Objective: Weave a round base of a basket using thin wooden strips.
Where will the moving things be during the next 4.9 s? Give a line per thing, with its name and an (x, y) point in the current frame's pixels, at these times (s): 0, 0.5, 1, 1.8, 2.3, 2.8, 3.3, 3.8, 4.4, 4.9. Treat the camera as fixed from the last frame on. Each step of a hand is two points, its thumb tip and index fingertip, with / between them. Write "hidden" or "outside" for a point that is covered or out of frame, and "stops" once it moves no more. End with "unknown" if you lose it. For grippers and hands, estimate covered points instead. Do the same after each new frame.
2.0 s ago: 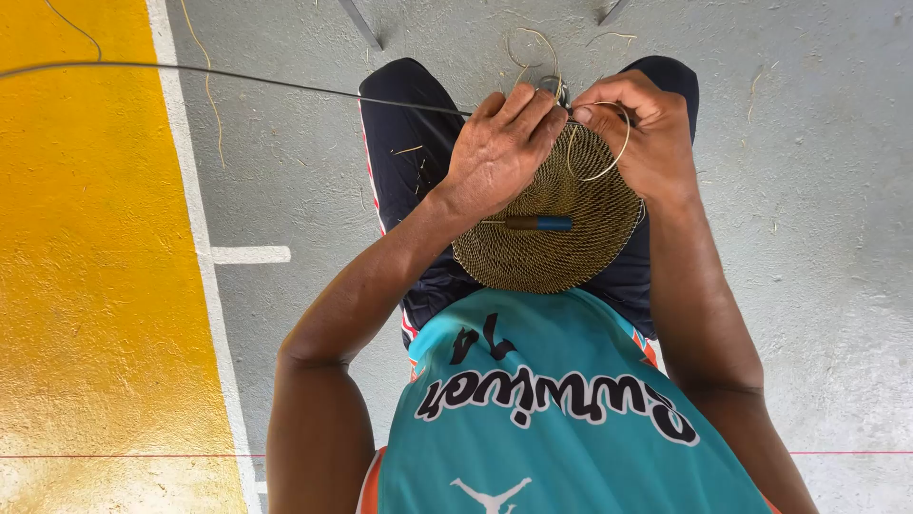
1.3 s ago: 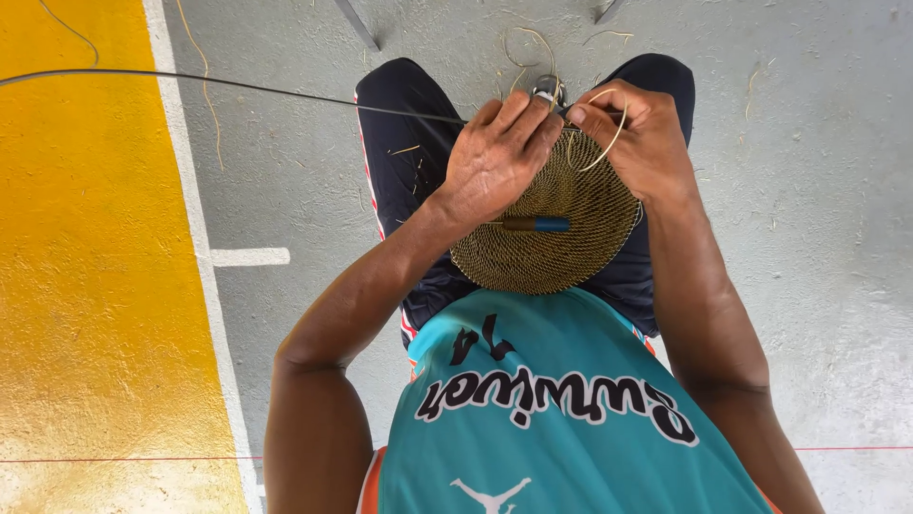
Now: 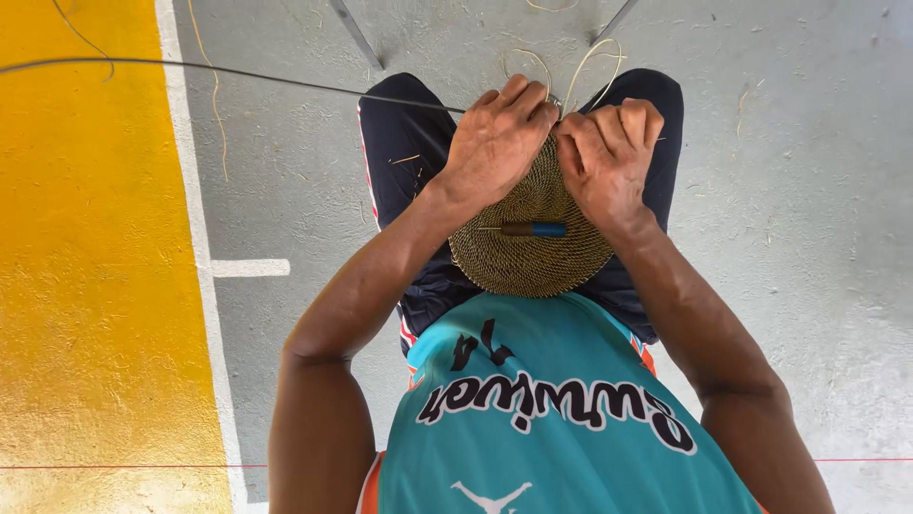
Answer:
long dark core strip: (257, 76) (267, 79) (269, 90) (261, 78) (271, 53) (283, 68) (283, 75) (303, 136) stops
thin pale weaving strip: (592, 51) (533, 155) (561, 193) (570, 158) stops
left hand: (543, 125)/(540, 113) (547, 134)/(549, 116) (547, 129)/(540, 123) (541, 136)/(553, 99) (538, 148)/(527, 103) (544, 143)/(536, 102) (551, 137)/(528, 116) (538, 141)/(520, 124) (531, 136)/(522, 113) (541, 150)/(522, 119)
right hand: (561, 128)/(565, 127) (534, 190)/(557, 155) (555, 249)/(562, 244) (561, 139)/(573, 110) (591, 139)/(600, 131) stops

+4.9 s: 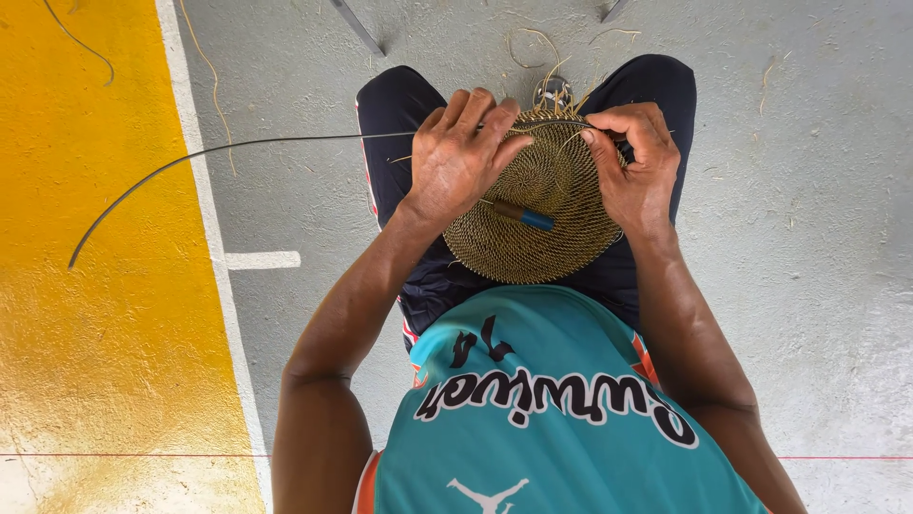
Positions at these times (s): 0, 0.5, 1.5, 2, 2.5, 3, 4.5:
long dark core strip: (285, 138) (281, 121) (269, 120) (257, 133) (253, 135) (259, 135) (251, 132)
thin pale weaving strip: (562, 148) (562, 148) (634, 116) (625, 94) (629, 107) (623, 120) (598, 64)
left hand: (533, 142)/(510, 111) (548, 121)/(535, 105) (533, 120)/(550, 97) (524, 116)/(537, 95) (531, 123)/(537, 101) (529, 130)/(538, 105) (531, 123)/(533, 100)
right hand: (583, 127)/(593, 120) (589, 134)/(603, 109) (619, 93)/(625, 83) (604, 68)/(608, 64) (578, 94)/(579, 96) (575, 103)/(575, 104) (566, 136)/(576, 126)

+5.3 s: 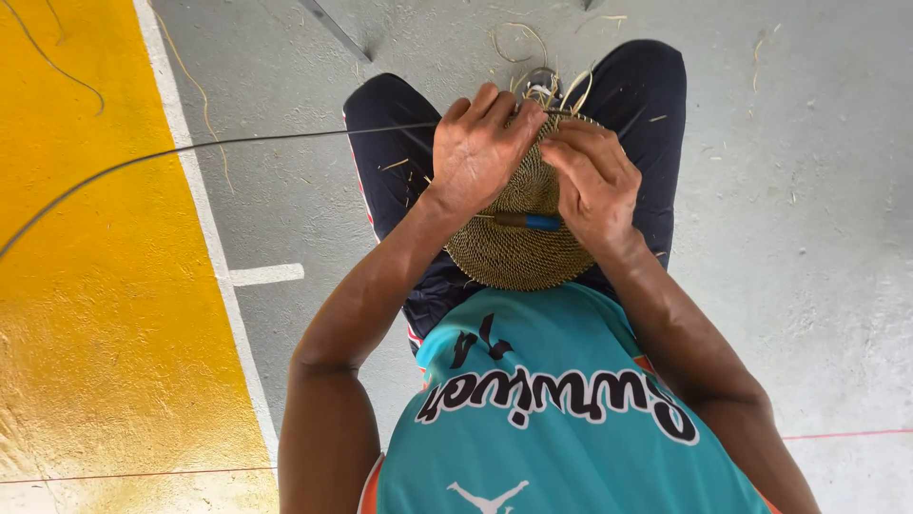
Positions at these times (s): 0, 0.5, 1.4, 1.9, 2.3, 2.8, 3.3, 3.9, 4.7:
long dark core strip: (250, 138) (257, 148) (256, 147) (249, 147) (250, 145) (251, 133) (254, 136) (265, 160) (255, 153)
thin pale weaving strip: (581, 83) (549, 155) (602, 114) (601, 111) (594, 107) (585, 51) (566, 100) (543, 169) (594, 118)
right hand: (542, 150)/(546, 143) (577, 178)/(592, 154) (565, 98)/(572, 86) (563, 103)/(567, 103) (561, 104)/(565, 103) (555, 125)/(562, 119) (540, 167)/(570, 125) (532, 229)/(527, 212) (568, 89)/(568, 80)

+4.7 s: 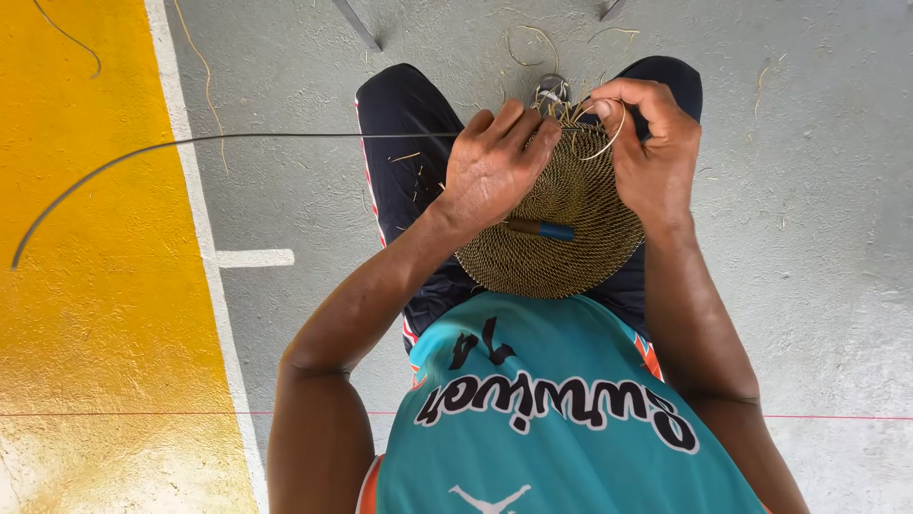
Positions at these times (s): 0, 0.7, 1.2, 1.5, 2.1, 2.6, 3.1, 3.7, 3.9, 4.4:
long dark core strip: (264, 134) (262, 106) (264, 98) (263, 98) (258, 92) (280, 79) (277, 94) (263, 79) (269, 90) (256, 97)
thin pale weaving strip: (618, 133) (600, 136) (614, 120) (569, 164) (584, 147) (620, 149) (610, 140) (587, 126) (571, 164) (616, 131)
left hand: (553, 140)/(545, 130) (550, 138)/(558, 118) (549, 130)/(555, 114) (549, 132)/(551, 121) (543, 138)/(555, 113) (549, 142)/(556, 127) (555, 145)/(556, 131) (551, 138)/(555, 122) (552, 135)/(548, 126) (573, 145)/(552, 132)
right hand: (595, 101)/(597, 92) (576, 118)/(571, 112) (567, 126)/(576, 120) (582, 204)/(576, 211) (595, 112)/(597, 94) (596, 116)/(602, 113) (589, 119)/(582, 118) (573, 151)/(584, 156) (563, 210)/(572, 214) (639, 95)/(636, 81)

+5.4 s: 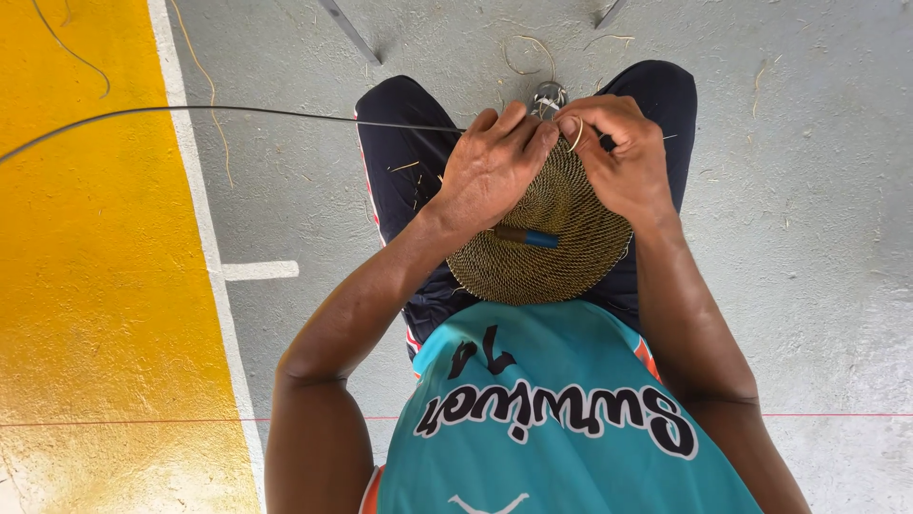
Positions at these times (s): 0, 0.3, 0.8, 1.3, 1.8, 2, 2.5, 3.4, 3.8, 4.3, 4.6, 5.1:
long dark core strip: (257, 110) (258, 106) (263, 106) (246, 124) (243, 131) (244, 131) (247, 116) (251, 100) (254, 102) (264, 67) (364, 4) (268, 55)
thin pale weaving strip: (579, 133) (578, 115) (559, 169) (590, 140) (581, 139) (585, 135) (581, 136) (570, 116) (567, 133) (576, 162) stops
left hand: (542, 145)/(544, 131) (541, 148)/(542, 126) (545, 146)/(537, 134) (556, 153)/(544, 146) (552, 150)/(546, 122) (557, 151)/(546, 128) (537, 150)/(551, 122) (537, 141)/(551, 101) (541, 137)/(546, 111) (543, 127)/(557, 99) (554, 127)/(566, 106) (563, 141)/(553, 98)
right hand: (563, 127)/(561, 120) (552, 150)/(562, 140) (568, 210)/(563, 216) (602, 115)/(603, 99) (565, 125)/(572, 119) (567, 124)/(573, 118) (563, 124)/(560, 123) (557, 148)/(559, 140) (566, 187)/(559, 191) (580, 171)/(599, 141) (579, 147)/(589, 131) (594, 152)/(603, 143)

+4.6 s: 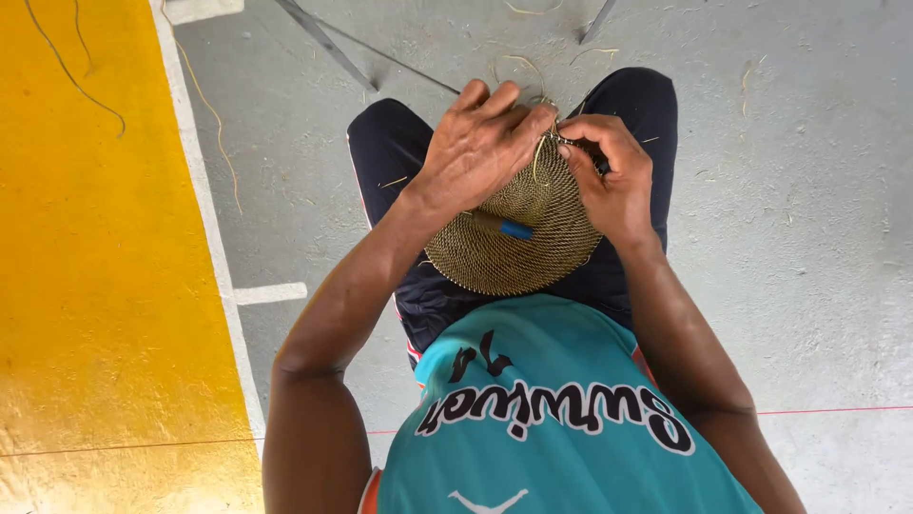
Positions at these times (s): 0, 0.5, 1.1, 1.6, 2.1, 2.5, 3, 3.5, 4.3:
long dark core strip: (342, 34) (257, 89) (270, 118) (245, 115) (266, 149) (272, 146) (223, 141) (232, 161) (247, 160)
left hand: (534, 134)/(541, 113) (543, 147)/(528, 106) (547, 148)/(515, 121) (508, 130)/(490, 120) (519, 149)/(499, 125) (487, 136)/(495, 123) (483, 144)/(501, 130) (488, 140)/(490, 134) (496, 138)/(505, 118)
right hand: (559, 151)/(566, 135) (574, 154)/(581, 145) (577, 151)/(581, 143) (576, 148)/(578, 142) (573, 150)/(575, 142) (613, 94)/(619, 77) unknown

